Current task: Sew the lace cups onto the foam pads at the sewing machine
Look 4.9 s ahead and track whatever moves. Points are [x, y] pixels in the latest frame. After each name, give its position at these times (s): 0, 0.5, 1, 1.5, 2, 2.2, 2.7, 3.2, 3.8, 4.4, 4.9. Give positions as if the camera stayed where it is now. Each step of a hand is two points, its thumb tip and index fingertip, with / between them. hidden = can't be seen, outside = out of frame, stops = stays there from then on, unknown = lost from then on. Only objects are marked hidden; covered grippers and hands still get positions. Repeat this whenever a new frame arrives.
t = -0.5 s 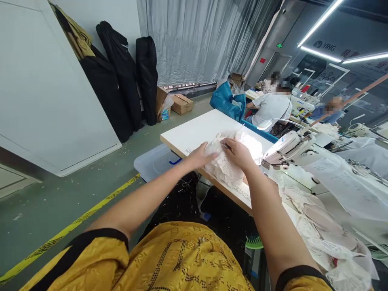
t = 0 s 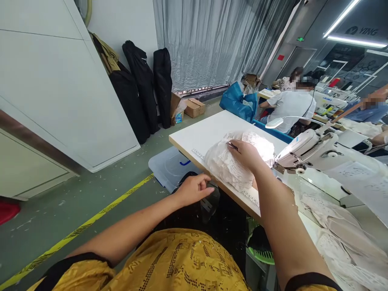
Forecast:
metal thread snips: [233, 146] [234, 147] [234, 148] hidden hidden hidden [309, 184] [317, 191] [300, 176] hidden hidden
single white lace piece: hidden hidden hidden hidden [236, 205] [238, 202] [251, 203] [247, 197] [261, 198] [236, 157] hidden
left hand: [212, 190]/[211, 183] [216, 185]/[209, 191] [223, 177]/[218, 184] [217, 182]/[214, 188] [217, 184]/[216, 192] [223, 207]/[222, 196] [238, 202]/[244, 206] [241, 194]/[245, 199] [258, 193]/[258, 201] [234, 143]/[234, 144] [219, 184]/[218, 183]
right hand: [230, 147]/[228, 149] [231, 147]/[229, 150] [230, 147]/[229, 149] [241, 148]/[234, 138] [228, 176]/[227, 178] [230, 177]/[232, 184] [308, 186]/[278, 195] [329, 182]/[322, 169] [305, 181]/[295, 174] [250, 161]/[242, 149] [251, 163]/[244, 147]

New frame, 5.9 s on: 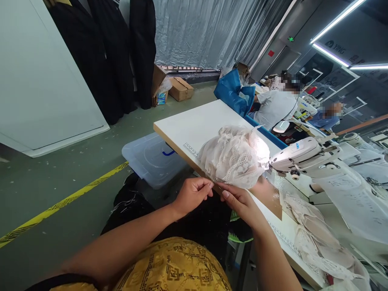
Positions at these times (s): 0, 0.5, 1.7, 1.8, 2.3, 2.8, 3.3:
metal thread snips: hidden [219, 184] [223, 186] [223, 186] [229, 181] [232, 181] [261, 210]
left hand: [213, 185]/[213, 193] [214, 187]/[214, 197] [216, 185]/[215, 193] [217, 186]/[215, 194] [222, 193]/[220, 187] [211, 172]/[206, 177] [153, 212]/[150, 214]
right hand: [223, 193]/[216, 185] [222, 186]/[215, 183] [229, 190]/[220, 182] [229, 191]/[220, 181] [238, 186]/[226, 180] [238, 185]/[226, 178] [264, 211]/[254, 202]

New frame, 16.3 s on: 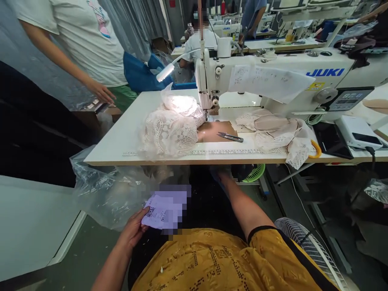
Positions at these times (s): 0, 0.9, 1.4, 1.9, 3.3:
clear plastic bag of fabric pieces: [115, 190] [115, 190] [115, 190] hidden [97, 223]
purple paper ticket with QR codes: [165, 210] [169, 204] [164, 194] [158, 196] [131, 197]
left hand: [153, 208]/[149, 213] [143, 202]/[150, 202] [143, 192]/[149, 195] unknown

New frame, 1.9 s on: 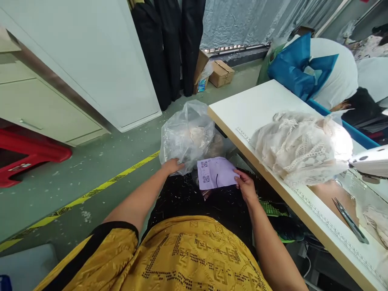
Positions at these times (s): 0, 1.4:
purple paper ticket with QR codes: [216, 173] [192, 148]
right hand: [234, 177]/[234, 170] [206, 148]/[205, 146]

